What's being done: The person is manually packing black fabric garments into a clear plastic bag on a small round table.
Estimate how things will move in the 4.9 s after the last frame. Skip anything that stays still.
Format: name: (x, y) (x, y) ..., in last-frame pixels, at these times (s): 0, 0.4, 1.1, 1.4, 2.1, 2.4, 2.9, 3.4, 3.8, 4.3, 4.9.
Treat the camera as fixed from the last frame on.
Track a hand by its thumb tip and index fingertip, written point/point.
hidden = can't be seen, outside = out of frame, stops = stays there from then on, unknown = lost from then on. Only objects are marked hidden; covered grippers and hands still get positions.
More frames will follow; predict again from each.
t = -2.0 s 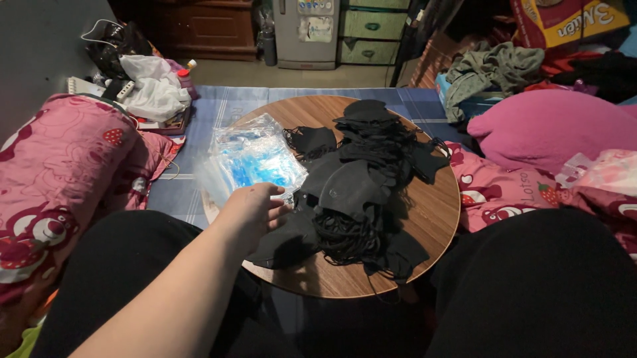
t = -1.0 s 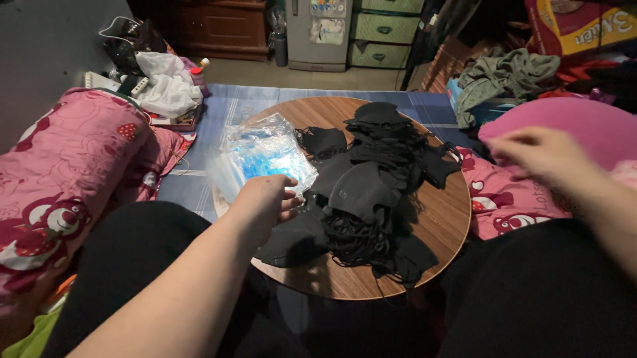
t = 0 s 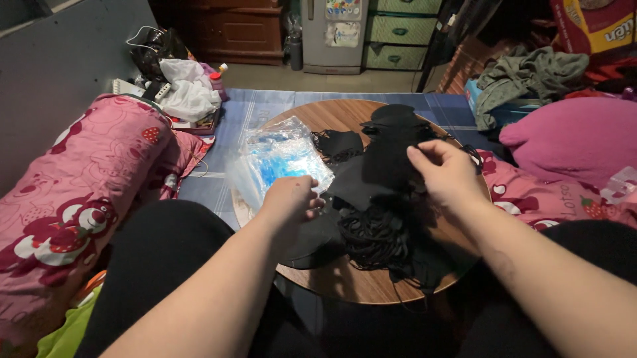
black fabric face mask: (391, 164) (353, 197) (303, 169) (303, 171) (299, 169) (287, 158) (283, 157) (284, 151) (302, 160) (313, 179) (324, 175)
black fabric face mask: (312, 245) (312, 245) (312, 245) (305, 238) (314, 226) (310, 221) (345, 221) (413, 149) (378, 207) (376, 213) (368, 195)
left hand: (314, 184)/(316, 188) (367, 166)/(368, 188) (295, 156)/(301, 166) (293, 159)/(299, 169) (288, 160)/(301, 168) (285, 145)/(288, 155) (268, 141)/(271, 155) (267, 140)/(278, 148) (289, 145)/(293, 156) (311, 161)/(304, 174) (341, 154)/(342, 168)
right hand: (404, 153)/(407, 151) (370, 182)/(368, 176) (335, 295)/(325, 264) (333, 292)/(321, 263) (331, 292)/(333, 255) (339, 273)/(330, 236) (358, 216)/(361, 195) (433, 147)/(431, 129) (365, 233)/(368, 210) (387, 216)/(387, 178) (378, 165)/(382, 155)

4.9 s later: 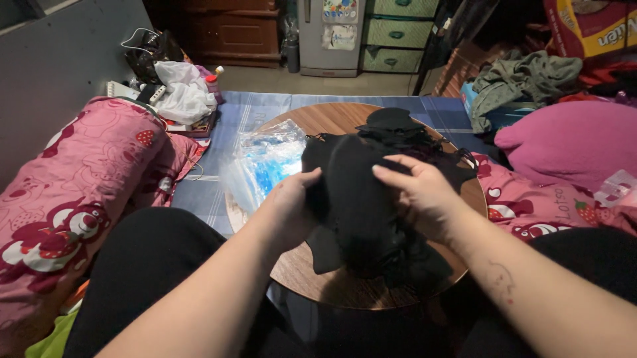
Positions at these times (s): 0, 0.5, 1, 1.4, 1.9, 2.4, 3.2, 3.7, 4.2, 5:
black fabric face mask: (360, 199) (353, 207) (353, 205) (353, 204) (316, 170) (297, 166) (302, 175) hidden hidden hidden
black fabric face mask: hidden hidden hidden hidden (366, 231) (362, 231) (373, 210) (361, 212) (357, 214) (338, 195)
left hand: (334, 158)/(336, 171) (335, 139)/(358, 174) (361, 174)/(360, 189) (361, 174)/(362, 188) (315, 153)/(316, 164) (290, 148)/(290, 157) (293, 163)/(297, 173) (354, 175)/(358, 193) (362, 168)/(363, 198) (336, 168)/(339, 184)
right hand: (371, 169)/(376, 159) (356, 182)/(364, 174) (358, 181)/(365, 173) (358, 181)/(365, 174) (378, 177)/(381, 181) (373, 225)/(376, 203) (384, 170)/(390, 159) (359, 188)/(365, 176) (358, 191)/(364, 180) (376, 178)/(379, 179)

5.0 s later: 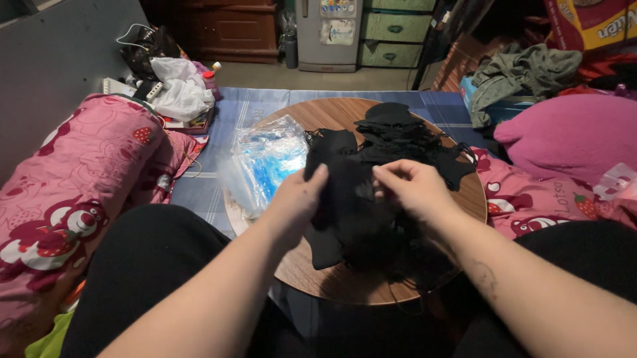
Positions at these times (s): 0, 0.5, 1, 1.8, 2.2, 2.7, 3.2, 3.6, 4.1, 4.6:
black fabric face mask: (336, 189) (303, 174) (303, 177) hidden hidden hidden hidden hidden hidden hidden
black fabric face mask: hidden (366, 228) (365, 228) (349, 202) (352, 200) (351, 201) (347, 194) (312, 187) (319, 191) (319, 190)
black fabric face mask: hidden hidden hidden hidden hidden hidden hidden (360, 181) (360, 181) (370, 190)
left hand: (334, 162)/(337, 179) (288, 158)/(291, 169) (286, 162)/(291, 173) (333, 149)/(350, 189) (353, 157)/(355, 190) (368, 182)/(362, 199) (352, 174)/(352, 186) (307, 170)/(309, 177) (307, 176)/(309, 184) (308, 178)/(311, 187)
right hand: (375, 173)/(378, 173) (368, 220)/(373, 193) (369, 214)/(375, 203) (359, 188)/(364, 174) (357, 189)/(363, 175) (358, 194)/(365, 180) (354, 198)/(362, 183) (379, 188)/(386, 181) (378, 206)/(385, 195) (382, 191)/(391, 194)

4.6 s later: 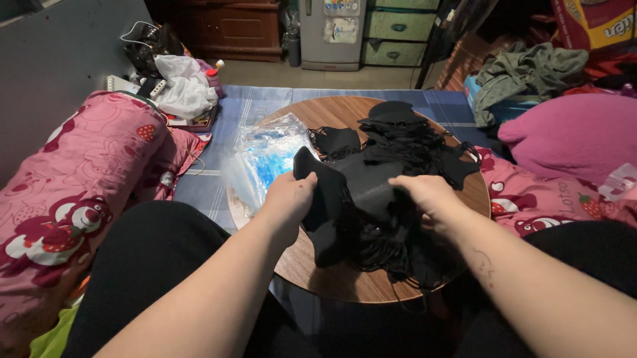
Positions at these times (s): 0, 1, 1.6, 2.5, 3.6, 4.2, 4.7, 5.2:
black fabric face mask: (373, 189) (355, 198) (354, 199) (325, 193) (325, 191) hidden hidden hidden
black fabric face mask: hidden hidden hidden (368, 182) (384, 161) (354, 198) stops
left hand: (311, 177)/(314, 186) (324, 147)/(356, 185) (361, 171)/(361, 189) (309, 172)/(308, 185) (318, 168)/(318, 182) (327, 145)/(345, 189) (376, 176)/(363, 189) (363, 177)/(359, 190)
right hand: (385, 191)/(394, 193) (360, 186)/(366, 169) (355, 190)/(363, 173) (381, 203)/(391, 196) (390, 148)/(392, 144) (359, 179)/(365, 172) stops

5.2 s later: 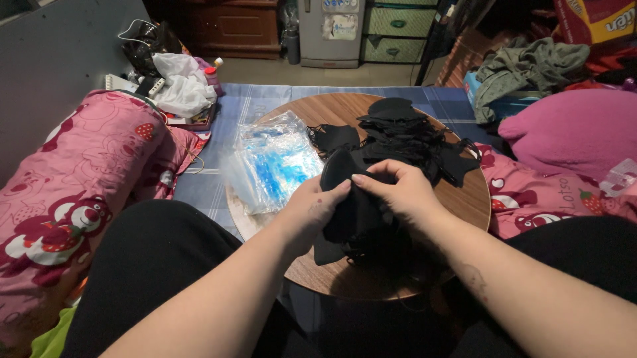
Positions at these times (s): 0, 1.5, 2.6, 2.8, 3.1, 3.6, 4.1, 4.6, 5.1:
black fabric face mask: (351, 196) (346, 200) (322, 193) (323, 193) (322, 191) (326, 192) (345, 185) (353, 184) (356, 185)
black fabric face mask: hidden hidden (364, 177) (364, 177) (371, 182) (375, 186) (385, 190) (391, 193) (392, 195)
left hand: (362, 175)/(358, 187) (349, 175)/(347, 200) (314, 169)/(314, 187) (311, 168)/(312, 187) (311, 165)/(311, 185) (319, 169)/(318, 187) (349, 176)/(344, 179) (355, 187)/(355, 179) (360, 188)/(360, 179)
right hand: (356, 179)/(366, 172) (339, 230)/(348, 150) (378, 202)/(383, 183) (380, 203)/(383, 185) (396, 191)/(397, 185) (388, 177)/(406, 177) (384, 200)/(403, 194) (399, 187)/(402, 186) (384, 185)/(406, 180)

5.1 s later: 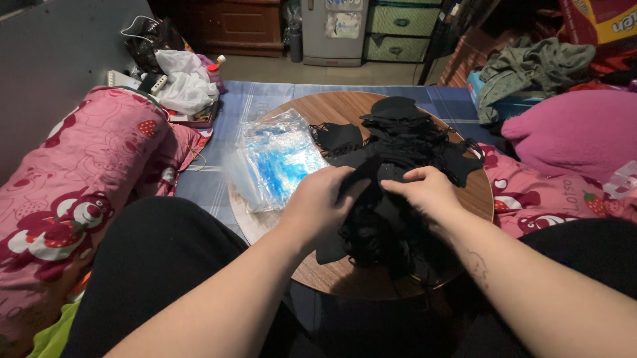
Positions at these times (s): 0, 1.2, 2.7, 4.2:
black fabric face mask: (394, 194) (361, 196) (319, 176) (318, 186)
left hand: (363, 187)/(362, 178) (351, 155)/(355, 186) (321, 160)/(316, 169) (308, 172)/(300, 179)
right hand: (386, 184)/(409, 179) (362, 172)/(368, 158) (367, 178)/(369, 174) (385, 194)/(401, 176)

